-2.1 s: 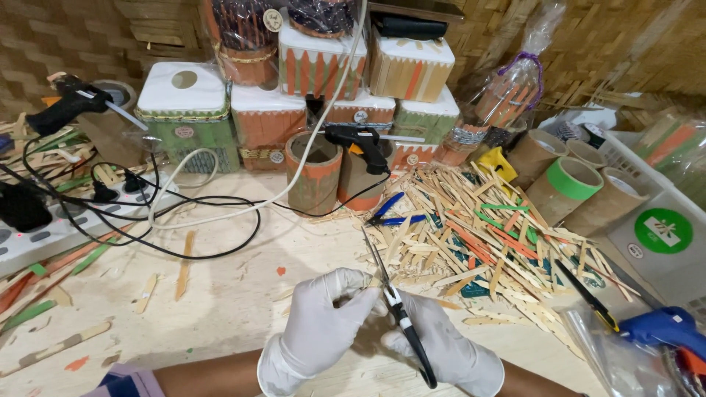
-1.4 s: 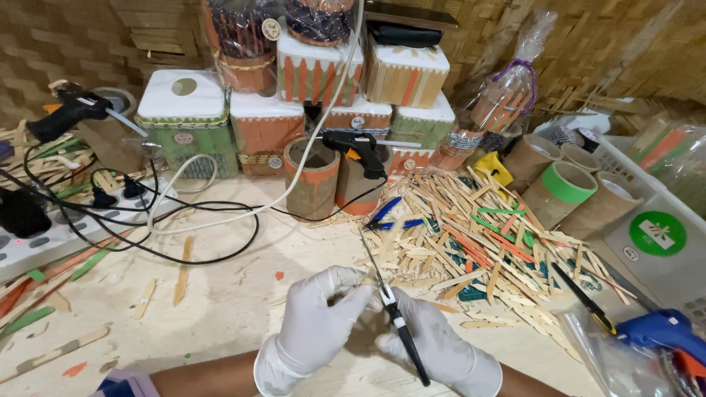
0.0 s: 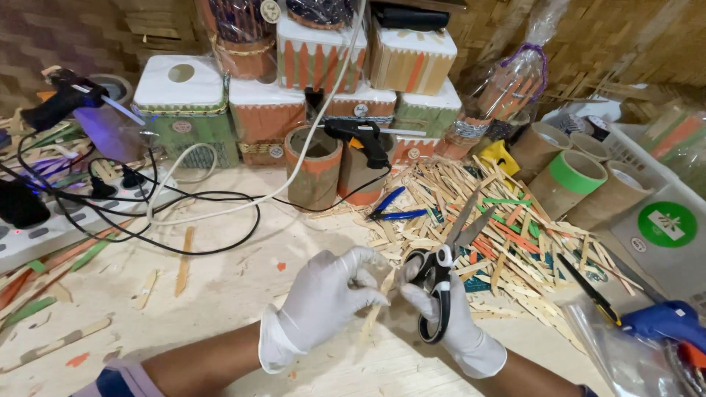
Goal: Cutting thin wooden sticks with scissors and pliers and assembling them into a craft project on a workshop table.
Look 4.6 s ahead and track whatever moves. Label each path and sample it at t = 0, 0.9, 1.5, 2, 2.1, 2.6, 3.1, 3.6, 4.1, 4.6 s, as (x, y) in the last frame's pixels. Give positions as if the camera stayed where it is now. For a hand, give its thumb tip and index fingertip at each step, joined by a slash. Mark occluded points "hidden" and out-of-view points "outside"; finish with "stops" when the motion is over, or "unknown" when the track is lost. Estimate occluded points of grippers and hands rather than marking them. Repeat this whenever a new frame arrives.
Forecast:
black and white scissors: (443, 262) (427, 246) (391, 279) (395, 282) (394, 283) (392, 287) (391, 288) (390, 282) (393, 283) (395, 287)
thin pointed wooden stick: (378, 300) (373, 224) (374, 258) (376, 263) (376, 263) (373, 269) (372, 269) (371, 252) (374, 263) (375, 269)
left hand: (387, 298)/(381, 265) (367, 249)/(370, 253) (375, 264)/(377, 282) (376, 268)/(379, 282) (376, 268)/(377, 282) (375, 271)/(373, 285) (372, 273)/(370, 283) (369, 260)/(364, 274) (375, 269)/(374, 281) (375, 276)/(375, 285)
right hand: (400, 287)/(406, 276) (403, 275)/(405, 280) (384, 321)/(386, 311) (382, 315)/(380, 298) (382, 315)/(390, 306) (375, 323)/(383, 307) (381, 318)/(389, 311) (382, 318)/(386, 313) (381, 318)/(392, 320) (392, 328)/(396, 319)

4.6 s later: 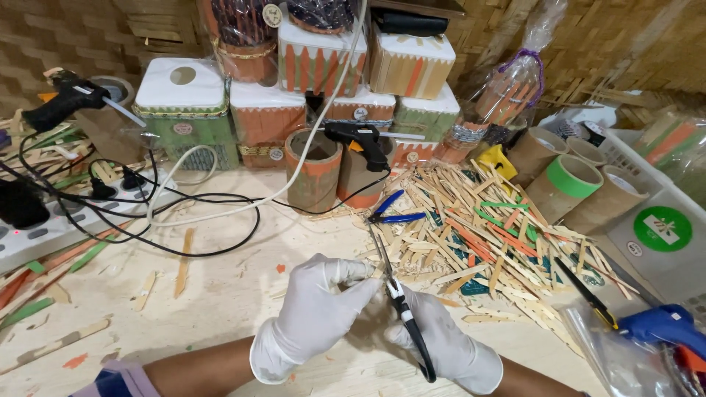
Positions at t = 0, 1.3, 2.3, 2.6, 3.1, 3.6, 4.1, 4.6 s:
black and white scissors: (396, 292) (398, 295) (390, 267) (409, 278) (442, 358) (461, 334) (473, 329) (473, 329)
thin pointed wooden stick: (376, 273) (378, 282) (365, 251) (334, 217) (352, 220) (325, 294) (337, 276) (327, 264)
left hand: (376, 280)/(377, 289) (381, 288)/(380, 305) (366, 261)/(368, 259) (337, 238)/(338, 236) (351, 239)/(349, 231) (312, 309)/(315, 299) (334, 297)/(330, 287) (319, 281)/(320, 275)
right hand: (393, 333)/(396, 324) (397, 336)/(386, 319) (376, 299)/(390, 293) (396, 314)/(406, 297) (453, 379)/(457, 338) (482, 346)/(479, 310) (453, 259)/(456, 247) (407, 227)/(408, 211)

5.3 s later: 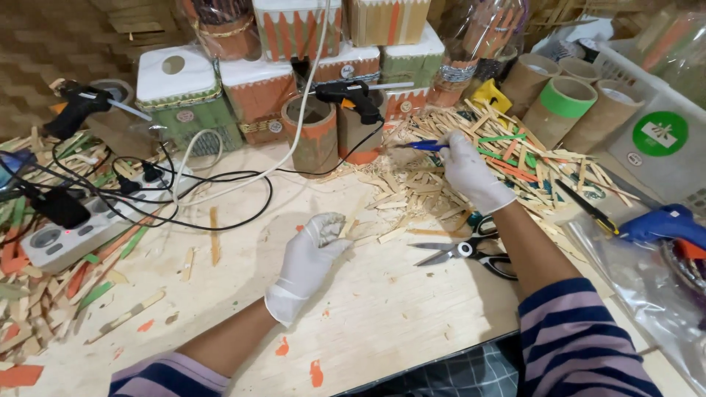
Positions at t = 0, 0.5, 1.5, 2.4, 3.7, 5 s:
blue-handled cutting pliers: (426, 146) (462, 164) (434, 189) (447, 195) (420, 202) (408, 211)
thin pointed wooden stick: (347, 225) (367, 191) (400, 191) (417, 204) (401, 199) (391, 199)
left hand: (350, 244)/(341, 218) (365, 207)/(362, 210) (382, 201)/(380, 198) (406, 225)/(394, 205) (391, 217)/(379, 185) (394, 221)/(385, 243)
right hand: (444, 152)/(441, 149) (452, 172)/(449, 165) (415, 213)/(406, 200) (411, 216)/(413, 197) (426, 211)/(406, 209) (411, 219)/(403, 220)

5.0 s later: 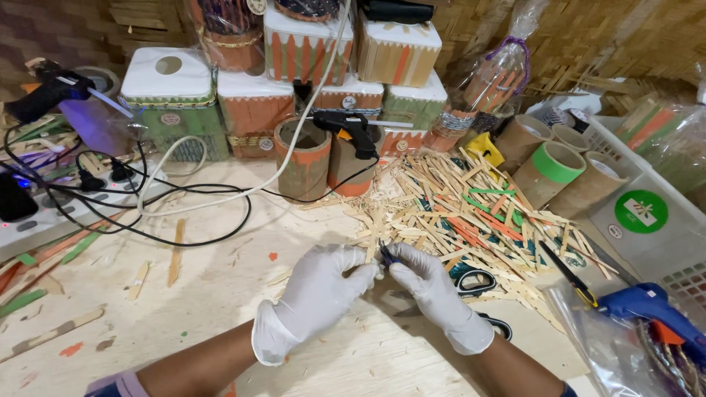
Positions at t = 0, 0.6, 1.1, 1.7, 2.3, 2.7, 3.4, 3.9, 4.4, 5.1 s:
blue-handled cutting pliers: (388, 257) (388, 256) (389, 256) (392, 257) (399, 258) (397, 260) (396, 261) (400, 268) (403, 266) (407, 246)
thin pointed wooden stick: (373, 243) (373, 242) (375, 244) (376, 248) (377, 245) (375, 246) (376, 249) (374, 258) (376, 264) (384, 246)
left hand: (372, 266)/(359, 290) (370, 271)/(365, 288) (371, 272)/(365, 293) (374, 272)/(368, 296) (375, 265)/(376, 260) (376, 260)/(366, 286) (377, 263)/(361, 286) (380, 272)/(367, 292) (379, 271)/(385, 284) (376, 260)/(346, 285)
right hand: (390, 266)/(382, 265) (390, 265)/(379, 260) (391, 266)/(380, 255) (393, 268)/(381, 258) (392, 269)/(392, 249) (392, 270)/(387, 255) (391, 273)/(384, 255) (391, 279)/(385, 261) (396, 280)/(396, 254) (413, 254)/(395, 253)

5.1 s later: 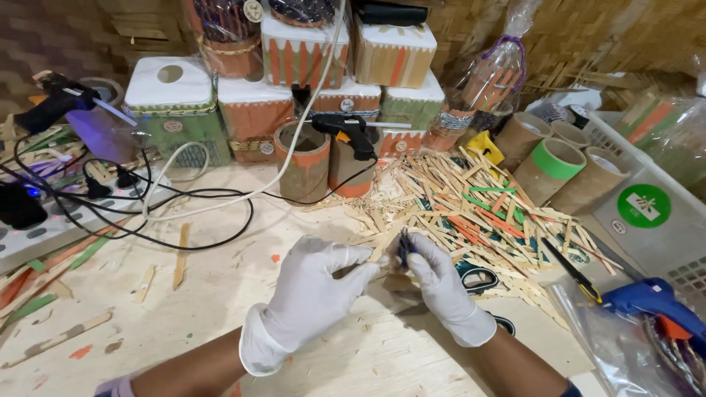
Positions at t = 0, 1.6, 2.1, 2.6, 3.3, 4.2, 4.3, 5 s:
blue-handled cutting pliers: (404, 247) (460, 221) (457, 222) (460, 228) (477, 217) (432, 230) (419, 226) (404, 227)
thin pointed wooden stick: (382, 247) (315, 283) (315, 283) (315, 283) (315, 283) (315, 283) hidden hidden
thin pointed wooden stick: hidden hidden hidden hidden hidden (393, 201) (382, 189) (406, 181)
left hand: (372, 261)/(342, 286) outside/(570, 343) unknown
right hand: (410, 254)/(393, 254) (435, 212)/(439, 215) (435, 214)/(436, 213) (436, 216)/(436, 216) (453, 208)/(452, 210) (405, 225)/(409, 223) (401, 231)/(402, 225) (402, 237)/(396, 236)

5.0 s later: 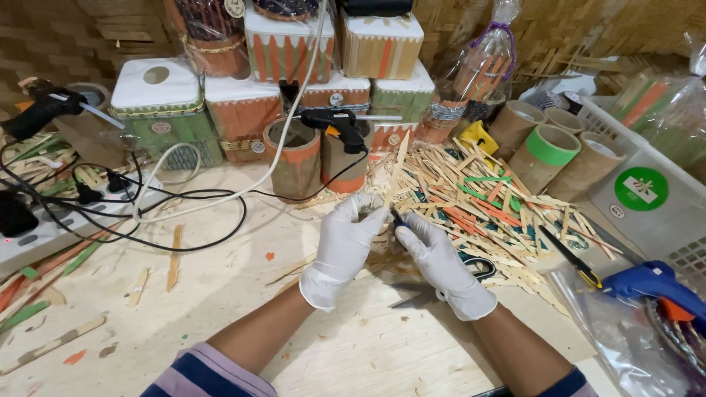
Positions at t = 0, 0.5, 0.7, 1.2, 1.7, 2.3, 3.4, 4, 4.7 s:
blue-handled cutting pliers: (398, 221) (399, 231) (400, 233) (407, 226) (422, 233) (446, 218) (428, 222) (430, 235) (462, 205)
thin pointed wooden stick: (396, 173) (401, 175) (401, 177) (412, 181) (422, 202) (417, 200) (408, 202) (406, 206) (415, 215)
left hand: (390, 214)/(388, 209) (388, 215)/(390, 215) (390, 215)/(391, 215) (400, 221)/(399, 217) (395, 240)/(401, 236) (407, 235)/(406, 229) (396, 237)/(396, 233) (399, 241)/(400, 235) (401, 253)/(405, 251)
right hand: (396, 231)/(390, 230) (390, 230)/(383, 234) (393, 229)/(389, 245) (409, 234)/(404, 236) (414, 245)/(425, 215) (409, 226)/(413, 212) (398, 232)/(406, 225) (400, 228)/(407, 225) (440, 195)/(438, 198)

